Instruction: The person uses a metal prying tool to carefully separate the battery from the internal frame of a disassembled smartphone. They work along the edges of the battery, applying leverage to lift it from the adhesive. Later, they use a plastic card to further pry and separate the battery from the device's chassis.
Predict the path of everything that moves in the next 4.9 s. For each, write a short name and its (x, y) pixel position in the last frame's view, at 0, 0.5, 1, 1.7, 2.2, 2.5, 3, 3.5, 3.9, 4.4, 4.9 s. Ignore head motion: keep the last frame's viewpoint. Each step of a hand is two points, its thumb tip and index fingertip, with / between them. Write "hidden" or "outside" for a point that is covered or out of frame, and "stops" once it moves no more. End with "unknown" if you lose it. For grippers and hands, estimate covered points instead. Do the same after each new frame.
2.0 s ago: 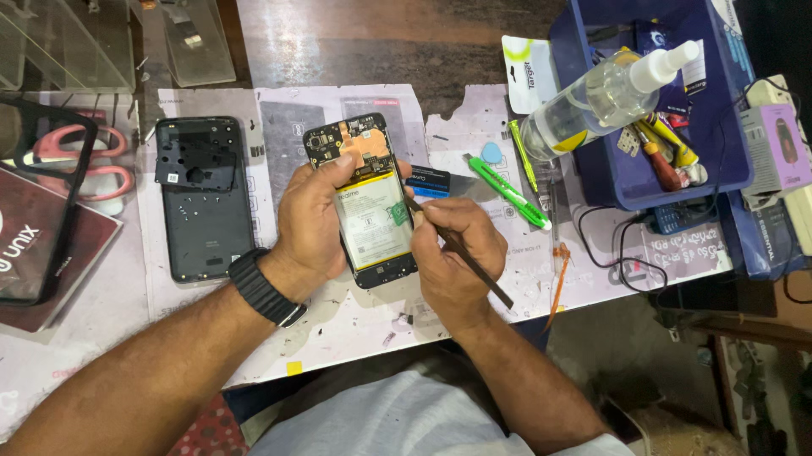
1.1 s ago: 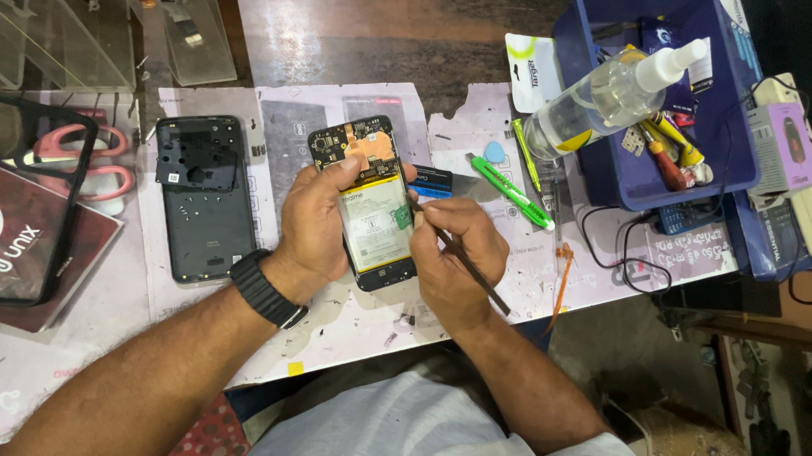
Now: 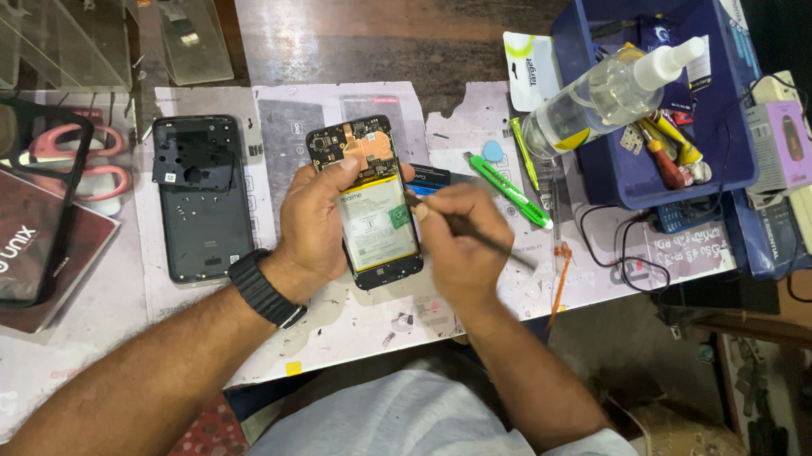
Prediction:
flat metal prying tool: (472, 232) (473, 215) (465, 211) (462, 279) (465, 258) (467, 257) (451, 265) (477, 231) (468, 274) stops
right hand: (425, 208)/(433, 203) (431, 208)/(438, 202) (433, 210)/(441, 205) (433, 231)/(449, 235) (423, 227)/(434, 222) (423, 225)/(435, 224) (416, 224)/(429, 222) (430, 218)/(436, 212) (432, 236)/(443, 232) (425, 237)/(434, 233) (426, 238)/(436, 235)

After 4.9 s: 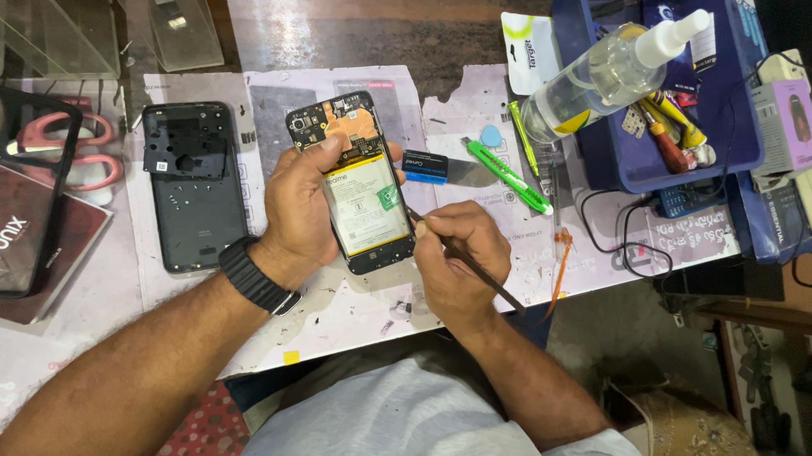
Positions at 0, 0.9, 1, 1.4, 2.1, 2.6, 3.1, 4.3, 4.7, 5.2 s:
flat metal prying tool: (466, 260) (448, 265) (450, 263) (472, 239) (466, 215) (468, 256) (476, 233) (465, 270) (436, 271) (476, 245)
left hand: (333, 137)/(380, 139) (336, 141)/(378, 138) (336, 140)/(379, 138) (335, 141)/(377, 140) (334, 137)/(384, 146) (334, 137)/(382, 140) (359, 148)/(384, 142) (348, 139)/(372, 134) stops
right hand: (424, 225)/(435, 222) (411, 223)/(424, 221) (415, 223)/(425, 221) (424, 223)/(431, 218) (431, 215)/(441, 215) (424, 227)/(431, 225) (426, 221)/(436, 219) (423, 236)/(435, 234) (412, 236)/(422, 237) (424, 228)/(432, 226)

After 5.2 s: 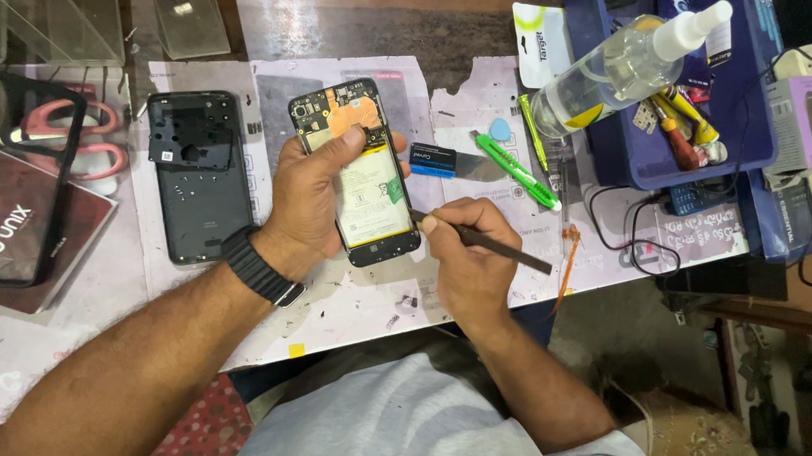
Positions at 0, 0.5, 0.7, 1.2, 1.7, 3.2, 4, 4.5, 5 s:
opened smartphone with exposed battery: (359, 174) (358, 175) (362, 176) (372, 185) (369, 184) (368, 184) (369, 182) (364, 180) (360, 178)
flat metal prying tool: (482, 241) (477, 222) (471, 249) (504, 230) (454, 248) (447, 284) (432, 306) stops
left hand: (356, 133)/(382, 130) (354, 132)/(378, 127) (360, 132)/(382, 125) (336, 119)/(403, 133) (334, 122)/(395, 133) (341, 126)/(397, 139) (376, 152)/(397, 141) (365, 143)/(388, 131) (356, 137)/(390, 139)
right hand: (429, 223)/(438, 221) (434, 217)/(444, 216) (430, 227)/(440, 225) (447, 220)/(459, 207) (414, 238)/(419, 227) (409, 266)/(403, 256) (401, 262)/(398, 261) (402, 267)/(398, 258) (401, 274)/(400, 259)

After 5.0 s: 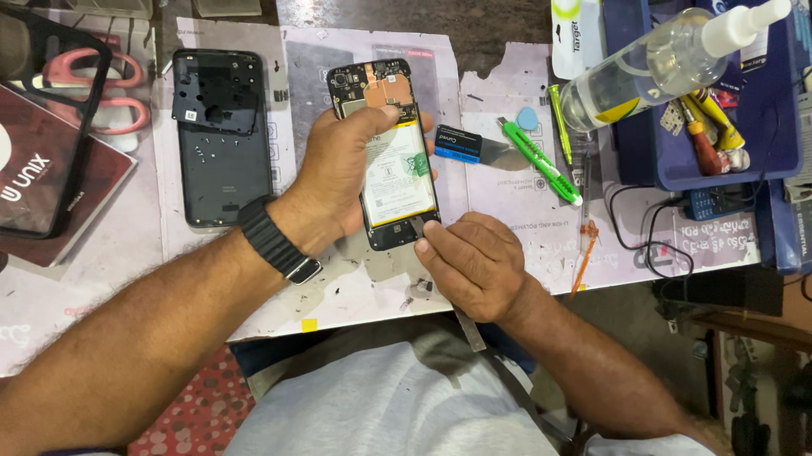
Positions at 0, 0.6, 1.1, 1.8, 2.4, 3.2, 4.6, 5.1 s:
flat metal prying tool: (449, 289) (475, 281) (460, 278) (454, 278) (454, 276) (440, 295) (440, 273) (435, 271)
left hand: (390, 112)/(422, 118) (402, 118)/(424, 110) (399, 118)/(424, 114) (404, 124)/(429, 120) stops
right hand: (422, 256)/(426, 241) (436, 252)/(434, 246) (420, 246)/(417, 243) (413, 246)/(409, 241) (404, 245)/(410, 245) (407, 264)/(400, 252) (393, 244)/(395, 249) (389, 248)/(388, 248)

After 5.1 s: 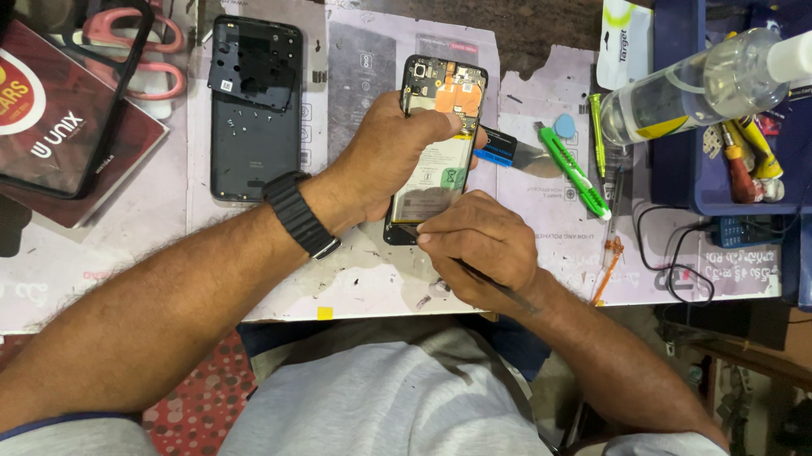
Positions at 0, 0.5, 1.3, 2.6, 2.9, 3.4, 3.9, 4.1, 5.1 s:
flat metal prying tool: (472, 271) (472, 277) (461, 293) (551, 249) (548, 248) (571, 266) hidden hidden (538, 199)
left hand: (453, 120)/(476, 115) (455, 122)/(478, 120) (449, 115)/(474, 116) (459, 122)/(485, 113) (461, 126)/(486, 114) (449, 107)/(473, 97) (446, 112)/(473, 92) (445, 110)/(472, 94) (443, 105)/(467, 84)
right hand: (426, 243)/(428, 243) (421, 247)/(432, 250) (428, 259)/(424, 241) (497, 222)/(513, 218) (497, 217)/(511, 211) (550, 237)/(557, 229) (472, 203)/(493, 166) (468, 181)/(482, 167) (523, 205)/(533, 194)

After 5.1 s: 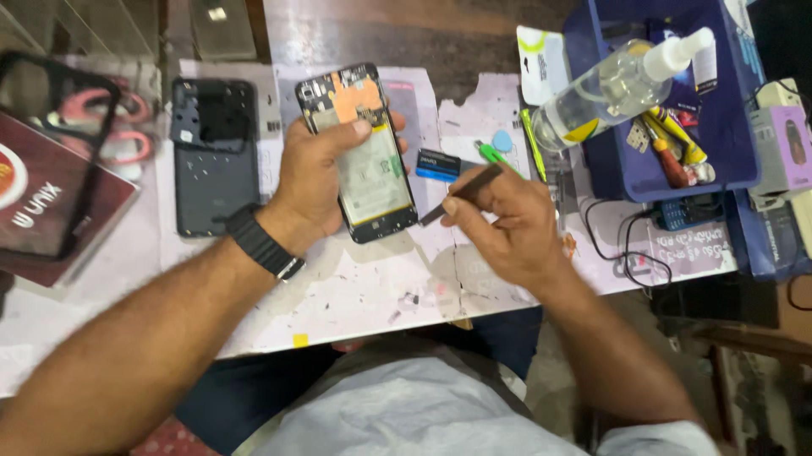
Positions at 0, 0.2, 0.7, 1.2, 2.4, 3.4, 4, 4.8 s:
flat metal prying tool: (461, 194) (472, 190) (498, 186) (479, 192) (480, 190) (455, 231) (449, 233) (449, 253)
right hand: (449, 201)/(455, 190) (464, 189)/(476, 186) (463, 182)/(470, 177) (438, 185)/(449, 179) (456, 194)/(461, 178) (436, 213)/(435, 196) (426, 208)/(434, 193) (421, 220)/(433, 203)

